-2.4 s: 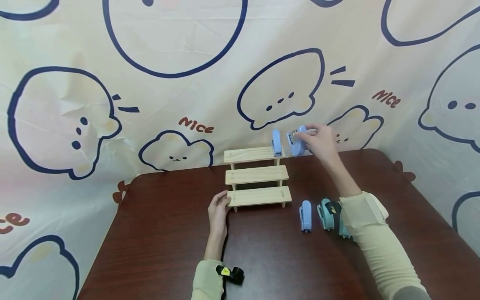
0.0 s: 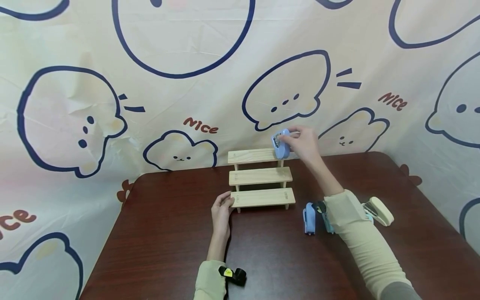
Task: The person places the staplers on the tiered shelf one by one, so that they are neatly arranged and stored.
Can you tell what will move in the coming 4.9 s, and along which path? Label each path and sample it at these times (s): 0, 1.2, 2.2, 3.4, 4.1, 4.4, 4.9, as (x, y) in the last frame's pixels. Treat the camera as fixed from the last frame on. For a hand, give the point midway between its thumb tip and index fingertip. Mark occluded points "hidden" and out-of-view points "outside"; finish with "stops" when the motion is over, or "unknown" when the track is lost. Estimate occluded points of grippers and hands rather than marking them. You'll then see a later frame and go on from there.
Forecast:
light blue stapler: (281, 144) (269, 146) (263, 146) stops
right hand: (278, 134) (266, 136) (258, 138) (253, 138) stops

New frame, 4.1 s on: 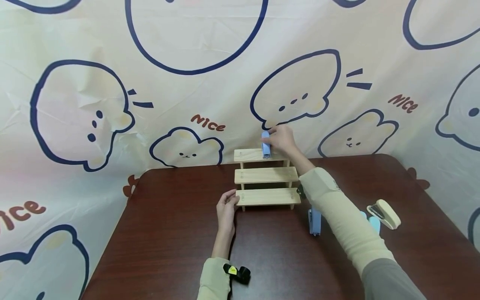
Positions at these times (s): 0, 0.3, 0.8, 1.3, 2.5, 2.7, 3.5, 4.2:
right hand: (261, 137) (261, 138) (261, 138) (264, 134) (310, 172) (309, 178) (306, 193) (303, 208)

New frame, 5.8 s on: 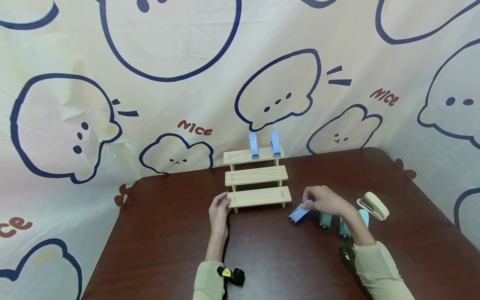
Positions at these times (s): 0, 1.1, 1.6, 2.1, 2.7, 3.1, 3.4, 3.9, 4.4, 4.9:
light blue stapler: (301, 212) (301, 208) (300, 208) (302, 205) (302, 201) (301, 198) (301, 197) (302, 195) (302, 192) (302, 188)
right hand: (298, 205) (292, 198) (291, 200) (293, 196) (295, 194) (296, 191) (296, 190) (298, 187) (300, 183) (300, 179)

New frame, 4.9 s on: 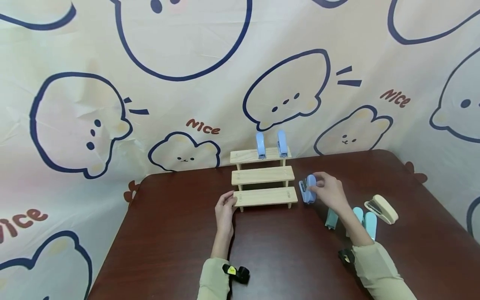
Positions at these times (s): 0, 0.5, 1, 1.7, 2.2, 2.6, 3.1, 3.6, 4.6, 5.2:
light blue stapler: (308, 189) (311, 180) (313, 166) (314, 157) (314, 152) (314, 148) (311, 144) (306, 141) (293, 141) (284, 139)
right hand: (307, 180) (310, 171) (313, 157) (313, 148) (313, 142) (313, 138) (310, 134) (305, 131) (292, 131) (281, 130)

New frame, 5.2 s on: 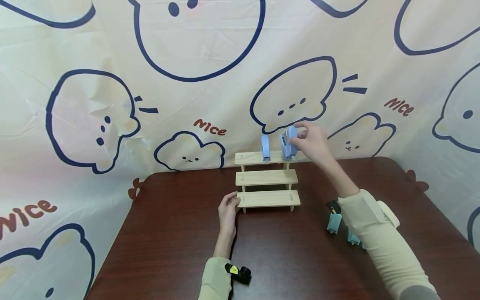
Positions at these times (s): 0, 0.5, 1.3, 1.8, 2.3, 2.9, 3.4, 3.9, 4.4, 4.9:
light blue stapler: (289, 142) (284, 141) (273, 144) (264, 146) (256, 148) (249, 148) stops
right hand: (287, 133) (281, 133) (270, 135) (261, 137) (253, 139) (244, 140) (242, 143) (246, 144) (281, 163) (312, 178)

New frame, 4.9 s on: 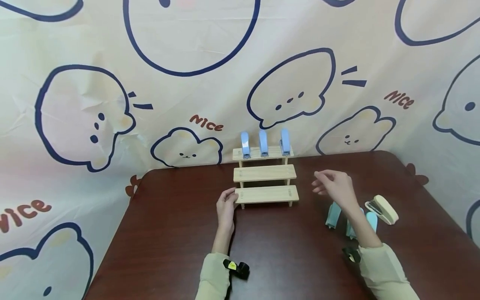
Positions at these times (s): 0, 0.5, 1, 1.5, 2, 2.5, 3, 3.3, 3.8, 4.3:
right hand: (310, 174) (321, 172) (324, 174) (332, 172) (332, 176) (336, 176) (341, 176) (336, 183) (332, 195) (326, 195)

